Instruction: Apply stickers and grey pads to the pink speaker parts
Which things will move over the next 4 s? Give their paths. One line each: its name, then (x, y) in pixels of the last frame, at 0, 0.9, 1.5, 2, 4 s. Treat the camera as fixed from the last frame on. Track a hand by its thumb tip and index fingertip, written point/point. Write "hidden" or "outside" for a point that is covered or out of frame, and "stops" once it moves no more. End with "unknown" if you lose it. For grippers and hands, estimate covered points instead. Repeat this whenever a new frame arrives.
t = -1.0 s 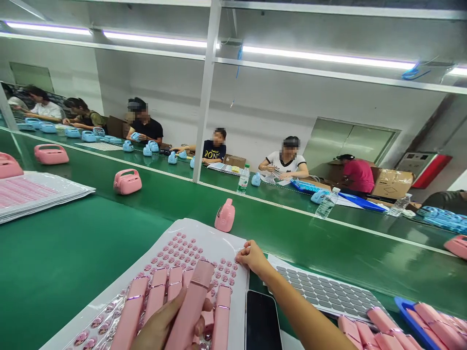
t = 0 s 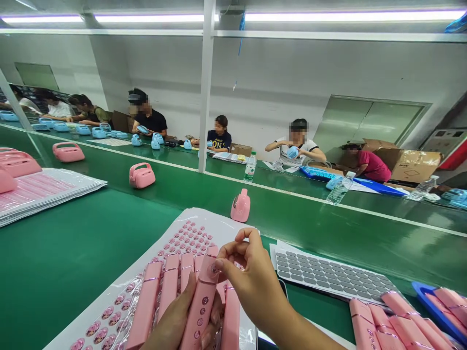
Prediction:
left hand: (201, 269)/(217, 315) (199, 273)/(223, 291) (198, 270)/(219, 308) (200, 271)/(214, 318) unknown
right hand: (220, 261)/(232, 247) (219, 268)/(228, 252) (221, 266)/(227, 257) (221, 260)/(221, 243) (286, 248)/(285, 248)

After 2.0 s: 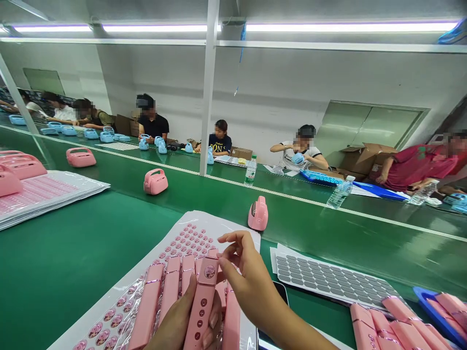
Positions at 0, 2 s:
right hand: (223, 263)/(222, 245) (286, 252)/(286, 252)

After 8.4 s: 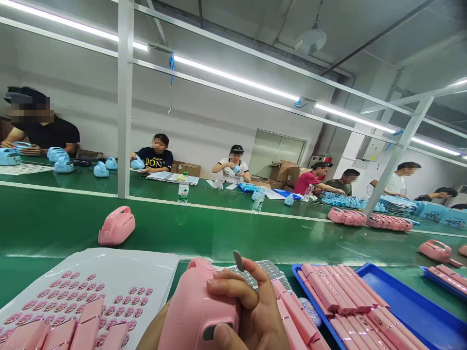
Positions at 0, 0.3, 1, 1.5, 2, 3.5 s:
grey oval pad: (215, 331) (209, 311) (200, 284) (197, 274) (200, 274) (202, 270)
grey oval pad: (239, 261) (232, 277) (216, 318) outside (195, 348) (193, 347)

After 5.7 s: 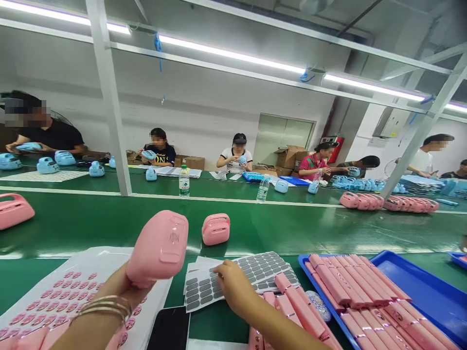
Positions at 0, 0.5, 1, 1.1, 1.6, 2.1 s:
right hand: (217, 281)/(211, 281) (212, 282)/(207, 282) (211, 284)/(207, 285) (212, 280)/(207, 282) (200, 274)/(194, 275) (201, 286)/(198, 266)

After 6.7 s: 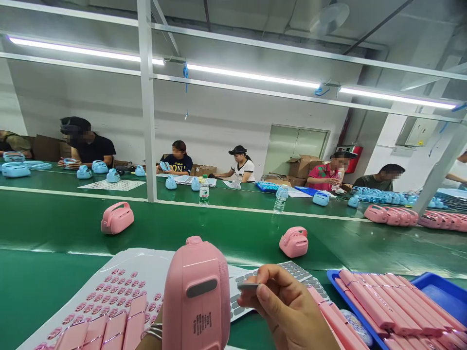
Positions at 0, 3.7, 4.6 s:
pink speaker with handle: (196, 297) (240, 238) (240, 238)
pink speaker with handle: (117, 218) (148, 222) hidden
left hand: (201, 252)/(214, 253) (153, 216)/(145, 211) unknown
right hand: (260, 286)/(260, 289) (247, 300)/(239, 300) (231, 303)/(231, 264)

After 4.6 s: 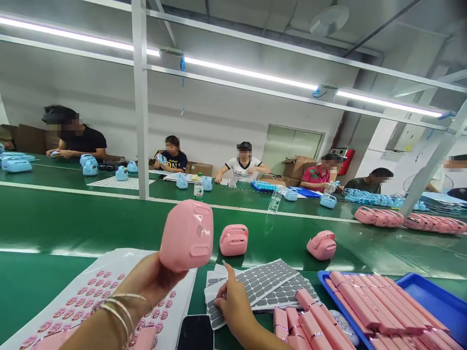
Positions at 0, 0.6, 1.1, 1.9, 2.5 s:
pink speaker with handle: hidden (210, 292) (213, 299) (214, 301) (203, 288)
grey oval pad: hidden (239, 277) (231, 293) (230, 293) (210, 263)
grey oval pad: hidden (268, 235) (268, 243) (269, 241) (235, 313)
right hand: (221, 305)/(223, 265) (252, 263)/(268, 236) (244, 281)/(266, 243) (244, 283)/(269, 245) (243, 307)/(245, 281)

